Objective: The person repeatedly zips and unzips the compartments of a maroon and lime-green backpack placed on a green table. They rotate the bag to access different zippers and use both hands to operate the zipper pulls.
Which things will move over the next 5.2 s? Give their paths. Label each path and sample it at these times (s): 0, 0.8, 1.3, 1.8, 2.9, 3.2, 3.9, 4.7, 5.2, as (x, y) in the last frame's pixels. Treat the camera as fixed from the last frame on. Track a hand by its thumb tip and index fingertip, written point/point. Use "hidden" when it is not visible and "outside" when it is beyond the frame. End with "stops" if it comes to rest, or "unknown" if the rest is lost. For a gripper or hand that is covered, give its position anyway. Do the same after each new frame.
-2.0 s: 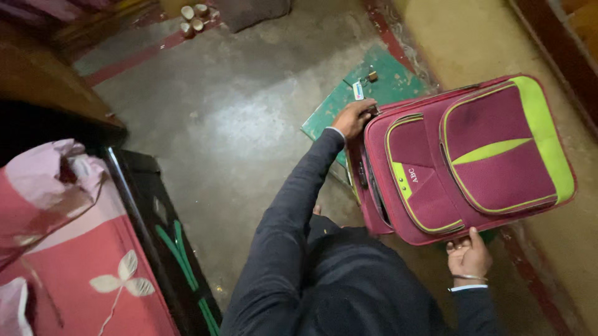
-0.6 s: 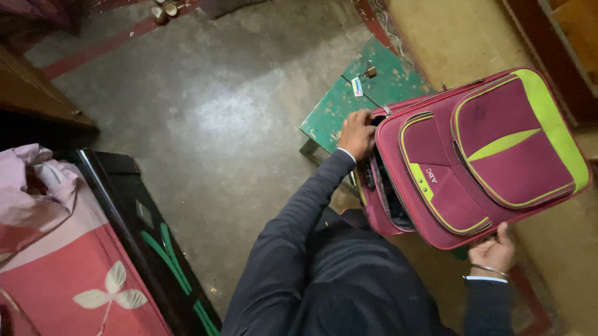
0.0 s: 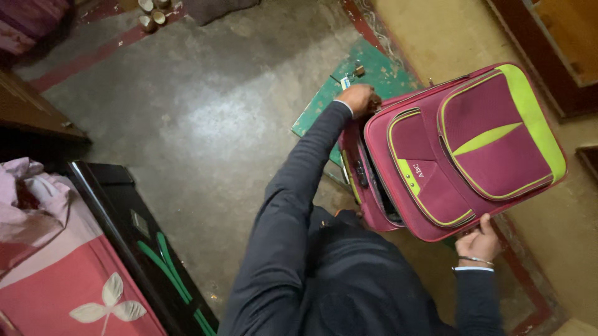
maroon and lime-green suitcase bag: (456, 155) (453, 157) (453, 153) (454, 160) (460, 157) (459, 159) (461, 164) (462, 169) (459, 169)
left hand: (373, 107)/(376, 105) (374, 111)/(375, 109) (360, 116)/(361, 115) (359, 123)/(361, 120) (371, 163)/(373, 152) (366, 162)/(365, 157) (360, 135)/(361, 131) (355, 167)/(357, 162) (375, 201)/(373, 195)
right hand: (487, 213)/(482, 207) (482, 215)/(472, 215) (472, 209)/(465, 209) (468, 209)/(469, 206) (391, 207)/(410, 180) (382, 196)/(389, 164) (384, 191)/(389, 172) (387, 196)/(390, 179) (380, 195)/(386, 176)

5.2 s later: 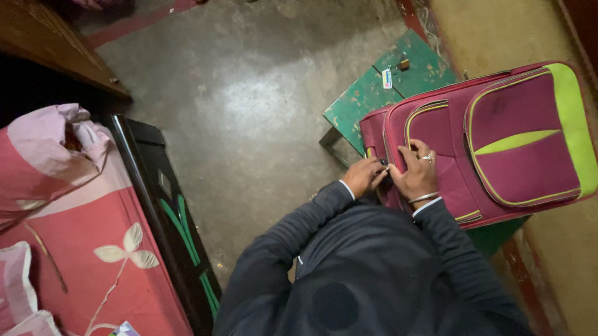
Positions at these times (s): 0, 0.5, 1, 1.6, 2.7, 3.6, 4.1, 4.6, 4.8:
maroon and lime-green suitcase bag: (478, 149) (479, 144) (474, 149) (474, 141) (485, 142) (496, 131) (489, 132) stops
left hand: (386, 176)/(385, 170) (384, 179)/(384, 172) (371, 159)/(380, 155) (371, 118)/(371, 116) (397, 148)/(388, 153) (402, 150)/(392, 159) (400, 149)/(393, 158) (396, 154)/(395, 159) (396, 155)/(395, 159)
right hand: (392, 167)/(401, 148) (388, 185)/(386, 175) (385, 173)/(377, 174) (385, 173)/(377, 174) (389, 183)/(383, 188) (397, 164)/(396, 166) (402, 155)/(396, 166) (400, 164)/(398, 164) (405, 163)/(396, 165)

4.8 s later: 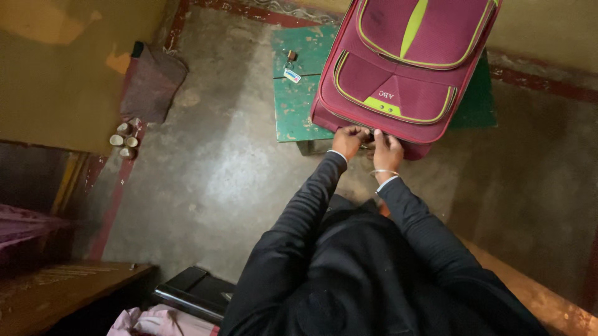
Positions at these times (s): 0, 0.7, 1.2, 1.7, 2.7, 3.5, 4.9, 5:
maroon and lime-green suitcase bag: (406, 56) (404, 52) (406, 55) (404, 54) (402, 52) (390, 64) (409, 64) (409, 64)
left hand: (367, 131)/(369, 133) (369, 132)/(369, 134) (365, 126)/(367, 130) (363, 125)/(362, 130) (360, 124)/(360, 129) (351, 140)/(331, 141) (318, 92)/(313, 73) (316, 88)/(311, 70)
right hand: (378, 132)/(374, 139) (371, 141)/(371, 137) (372, 138)/(374, 139) (380, 140)/(382, 140) (435, 143)/(434, 142) (446, 98)/(450, 99) (412, 125)/(417, 128) (403, 126)/(406, 128)

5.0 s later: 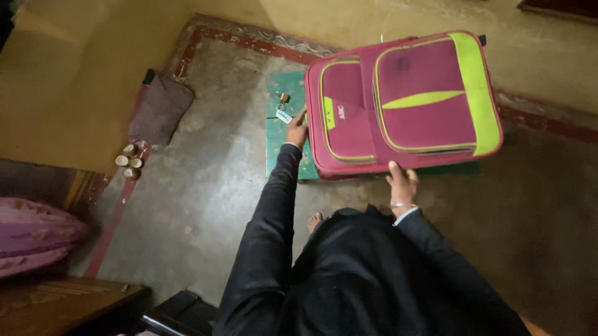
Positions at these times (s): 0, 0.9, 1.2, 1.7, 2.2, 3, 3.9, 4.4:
left hand: (311, 121)/(308, 104) (323, 172)/(321, 169) (319, 173)/(316, 171) (323, 174)/(320, 175) (318, 174)/(316, 174) (349, 184)/(345, 179) (337, 172)/(337, 177) (332, 172)/(331, 174)
right hand: (393, 164)/(396, 166) (357, 168)/(351, 175) (362, 166)/(356, 174) (358, 164)/(353, 172) (358, 166)/(350, 176) (359, 177)/(357, 179) (356, 184)/(360, 185) (395, 177)/(394, 175)

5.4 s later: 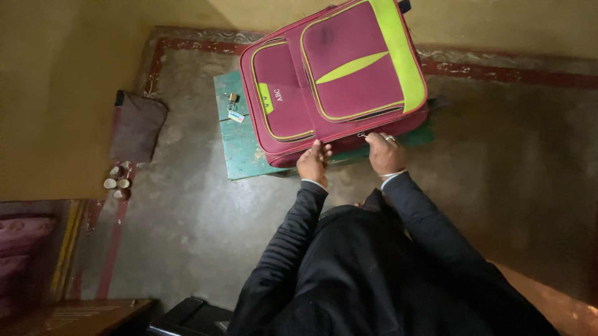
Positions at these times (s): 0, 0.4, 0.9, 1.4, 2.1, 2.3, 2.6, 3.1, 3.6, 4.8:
maroon and lime-green suitcase bag: (333, 81) (335, 79) (342, 75) (342, 70) (339, 79) (338, 81) (342, 81) (358, 81) (357, 76) (365, 77)
left hand: (316, 142)/(321, 146) (312, 143)/(319, 145) (353, 132)/(355, 134) (427, 107)/(436, 83) (413, 121)/(431, 104) (414, 127)/(431, 110) (417, 134)/(431, 117) (437, 122)/(431, 99) (431, 77)/(419, 58) (444, 78)/(427, 58)
right hand: (370, 138)/(368, 137) (405, 127)/(400, 126) (431, 106)/(431, 104) (434, 111)/(432, 108) (436, 91)/(438, 89) (434, 82)/(435, 80) (434, 72)/(435, 69) (435, 73)/(436, 71) (435, 71)/(437, 68) (447, 81)/(445, 79)

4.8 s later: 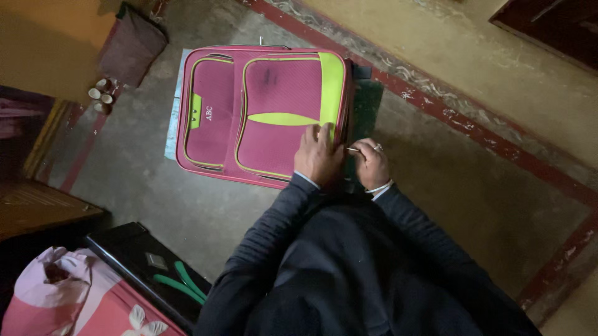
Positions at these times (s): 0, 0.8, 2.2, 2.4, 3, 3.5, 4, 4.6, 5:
maroon and lime-green suitcase bag: (263, 118) (273, 119) (281, 124) (289, 125) (303, 122) (304, 111) (308, 100) (314, 106) (337, 105)
left hand: (341, 149)/(329, 123) (342, 159)/(332, 136) (368, 96)/(351, 60) (371, 95)/(354, 64) (382, 97)/(368, 63) (385, 86)/(365, 66) (386, 109)/(369, 94) (403, 93)/(375, 78) (422, 59)/(398, 48)
right hand: (354, 150)/(353, 147) (365, 121)/(365, 121) (380, 85)/(377, 84) (379, 72)/(380, 69) (373, 64)/(372, 59) (373, 54)/(366, 49) (348, 33)/(349, 33) (348, 45)/(341, 46) (350, 43)/(336, 36)

